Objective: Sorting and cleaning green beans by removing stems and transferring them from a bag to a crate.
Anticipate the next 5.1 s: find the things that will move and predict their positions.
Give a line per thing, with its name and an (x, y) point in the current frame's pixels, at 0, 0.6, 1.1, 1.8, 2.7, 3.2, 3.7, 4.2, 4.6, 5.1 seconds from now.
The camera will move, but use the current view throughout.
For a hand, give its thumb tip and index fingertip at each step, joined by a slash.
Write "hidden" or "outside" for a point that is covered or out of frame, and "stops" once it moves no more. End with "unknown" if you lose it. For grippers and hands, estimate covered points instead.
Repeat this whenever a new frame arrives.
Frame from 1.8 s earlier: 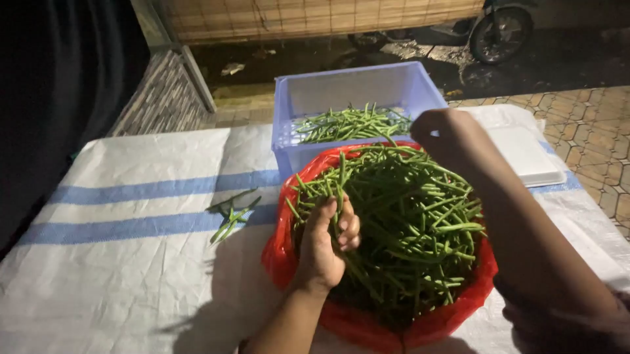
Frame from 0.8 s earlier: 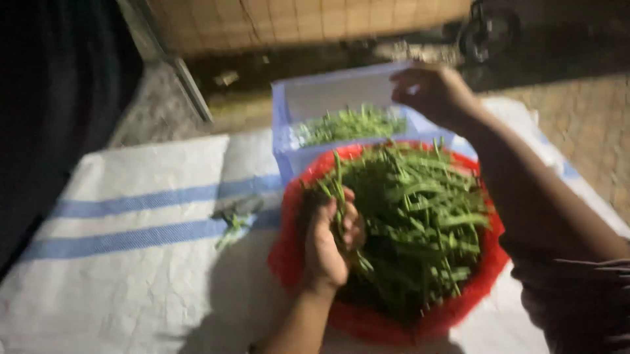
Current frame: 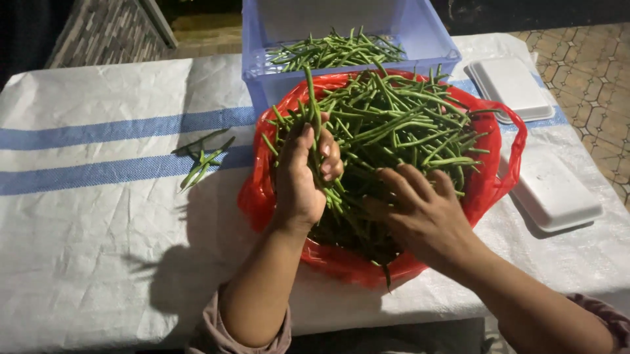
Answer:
small bunch of green beans: (317, 143) (308, 137) (302, 133) (302, 135) (296, 140) (386, 219) (394, 212) hidden hidden hidden
large handful of green beans: (399, 192) (391, 186) (404, 141) (412, 74) (402, 112) (413, 121) (413, 121) (413, 121) hidden hidden
green bean: hidden hidden hidden hidden hidden hidden hidden hidden (368, 125) (372, 72)
left hand: (310, 129)/(329, 119) (301, 122)/(321, 113) (296, 124)/(314, 112) (293, 128)/(311, 118) (294, 132)/(310, 126) (390, 210)/(397, 198) (411, 229)/(416, 178) (356, 135)/(349, 150) (363, 146)/(352, 159) (351, 86)/(340, 122)
right hand: (391, 212)/(363, 202) (376, 177)/(371, 168) (391, 133)/(385, 116) (408, 65)/(400, 47) (396, 98)/(396, 83) (461, 87)/(471, 51) (438, 244)/(444, 246) (464, 169)/(464, 175) (581, 53)/(570, 59) (481, 102)/(481, 76)

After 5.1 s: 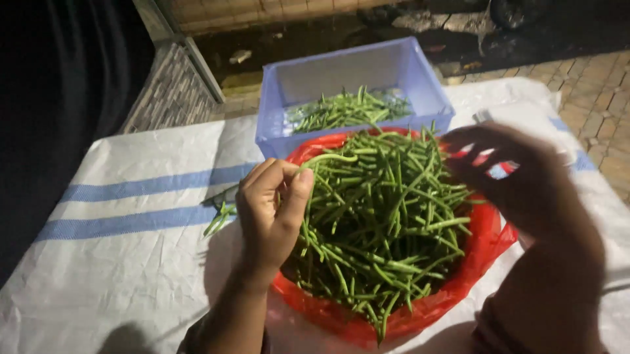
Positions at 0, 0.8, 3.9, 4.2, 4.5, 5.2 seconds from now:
green bean: (325, 158) (378, 182) hidden hidden hidden hidden
green bean: hidden hidden hidden (360, 186) (345, 165) (362, 180)
left hand: (305, 171)/(302, 198) (347, 199)/(339, 192) (357, 210)/(347, 195) (347, 195)/(342, 194) (325, 177)/(326, 177) (342, 190)/(340, 180)
right hand: (446, 170)/(444, 147) (436, 172)/(424, 167) (490, 160)/(488, 145) (472, 170)/(469, 155) (465, 172)/(465, 158) (424, 186)/(416, 180)

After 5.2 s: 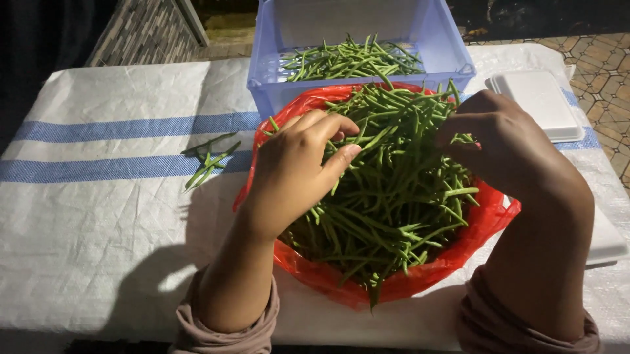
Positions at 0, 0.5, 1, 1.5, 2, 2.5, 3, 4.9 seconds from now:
green bean: (379, 139) (405, 142) (396, 139) (403, 127) (400, 129) (403, 132) (346, 20) hidden
left hand: (354, 148)/(352, 137) (393, 167)/(380, 140) (388, 155)/(371, 140) (352, 123)/(340, 153) (350, 122)/(339, 150) (347, 118)/(343, 150) (304, 5)/(302, 42) (338, 113)/(324, 109)
right hand: (442, 151)/(434, 144) (458, 128)/(446, 124) (440, 145)/(428, 136) (475, 132)/(466, 122) (467, 138)/(458, 129) (466, 138)/(454, 139) (561, 120)/(554, 94) unknown

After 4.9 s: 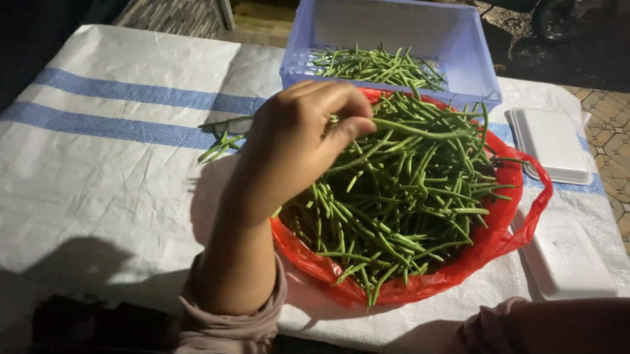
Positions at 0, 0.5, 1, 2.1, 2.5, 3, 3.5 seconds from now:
green bean: hidden hidden hidden (391, 200) (451, 145) (435, 153) (405, 143)
left hand: (377, 127)/(365, 121) (325, 126)/(319, 138) (348, 155)/(338, 136) (364, 180)/(363, 150) (399, 186)/(390, 175) (388, 183)/(380, 182) (358, 161)/(345, 156)

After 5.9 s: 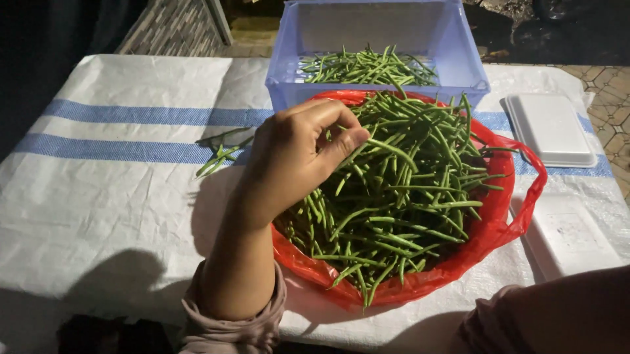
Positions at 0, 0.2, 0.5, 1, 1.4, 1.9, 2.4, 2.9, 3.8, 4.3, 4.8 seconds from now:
green bean: (388, 148) (396, 150) (402, 163) hidden hidden hidden hidden hidden hidden hidden hidden
green bean: hidden hidden hidden hidden (365, 137) (370, 140) (413, 130) (410, 131) (409, 136) (418, 163) (428, 170)
left hand: (368, 139)/(354, 144) (372, 141)/(355, 147) (394, 155)/(382, 146) (388, 179)/(374, 179) (348, 116)/(352, 116) (344, 119)/(351, 111) (348, 125)/(346, 133) (339, 122)/(335, 154) (338, 119)/(342, 118) (352, 140)/(355, 132) (390, 184)/(389, 200)

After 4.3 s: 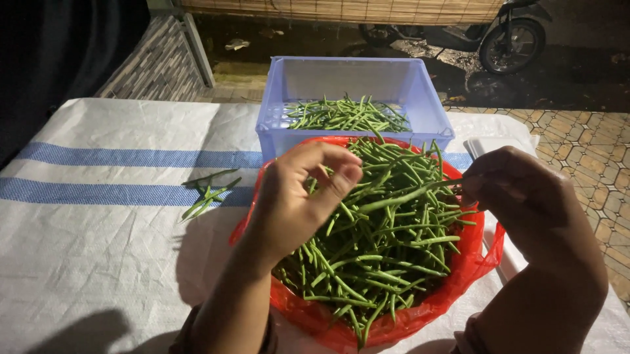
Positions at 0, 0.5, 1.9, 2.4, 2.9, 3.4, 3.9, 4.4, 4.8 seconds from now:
green bean: hidden hidden hidden (435, 243) (425, 186) (415, 190) (415, 210) stops
left hand: (357, 178)/(358, 171) (389, 216)/(387, 230) (406, 216)/(398, 216) (412, 247)/(404, 246) (379, 197)/(370, 204) (378, 201)/(365, 204) (376, 211)/(365, 210) (374, 207)/(366, 207) (370, 207)/(362, 208)

